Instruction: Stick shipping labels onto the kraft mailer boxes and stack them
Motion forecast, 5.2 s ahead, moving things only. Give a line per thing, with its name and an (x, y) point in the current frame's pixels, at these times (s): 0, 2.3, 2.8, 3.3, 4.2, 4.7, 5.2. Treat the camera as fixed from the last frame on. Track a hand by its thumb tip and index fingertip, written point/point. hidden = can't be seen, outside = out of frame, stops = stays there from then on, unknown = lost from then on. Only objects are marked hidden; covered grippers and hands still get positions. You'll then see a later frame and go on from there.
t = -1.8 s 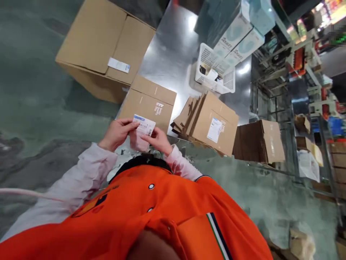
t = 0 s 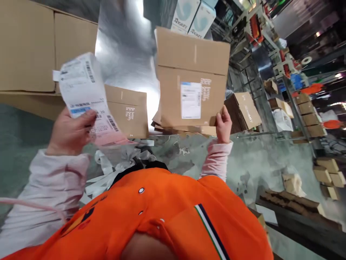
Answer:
strip of shipping labels: hidden (100, 132) (90, 125) (100, 107) (117, 142) (101, 162) (90, 123)
flat kraft mailer box: (191, 81) (196, 107) (196, 107) hidden hidden hidden hidden
flat kraft mailer box: (125, 112) (122, 113) (113, 107) (196, 105) stops
right hand: (214, 112)/(217, 104) (145, 129)/(148, 124) (133, 123)/(138, 115) (185, 112)/(186, 109) (117, 124)/(118, 124) (105, 136)/(104, 123) (138, 129)/(140, 125)

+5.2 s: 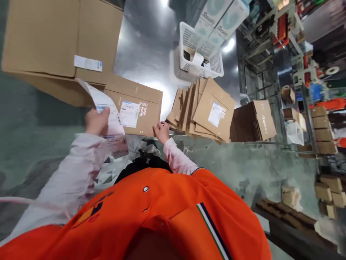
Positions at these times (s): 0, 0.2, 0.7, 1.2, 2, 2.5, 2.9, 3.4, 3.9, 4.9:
strip of shipping labels: (108, 116) (108, 109) (140, 115) (135, 136) (111, 147) (109, 114) (117, 101) (133, 137) (132, 132) (113, 109)
flat kraft mailer box: (134, 106) (141, 88) (218, 110) (218, 110) (218, 110) (218, 110) hidden hidden hidden hidden
flat kraft mailer box: hidden hidden (133, 106) (133, 106) (133, 106) (134, 104) (221, 100) (215, 108) stops
left hand: (110, 110)/(109, 115) (104, 103)/(107, 106) (144, 138)/(138, 126) (134, 133)/(133, 136) (115, 152)/(112, 156) (100, 100)/(104, 105) (117, 106)/(113, 102) (134, 133)/(131, 131) (135, 136)/(133, 134) (113, 109)/(114, 111)
right hand: (151, 126)/(153, 122) (174, 118)/(177, 111) (166, 131)/(167, 122) (136, 130)/(136, 128) (125, 135)/(123, 122) (153, 123)/(160, 117) (236, 118)/(241, 113) (132, 139)/(133, 133) (135, 112)/(138, 111) (152, 124)/(158, 119)

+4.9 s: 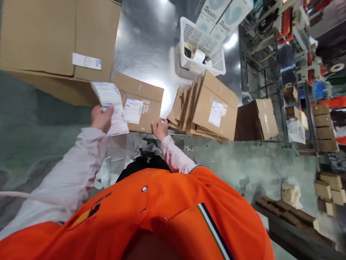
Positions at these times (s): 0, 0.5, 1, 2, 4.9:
strip of shipping labels: (112, 108) (109, 97) (100, 125) (138, 138) hidden
flat kraft mailer box: (137, 104) (166, 94) (204, 80) (215, 110) (215, 110)
left hand: (113, 108)/(114, 110) (106, 96)/(107, 99) (104, 120)/(102, 123) (134, 133)/(133, 138) unknown

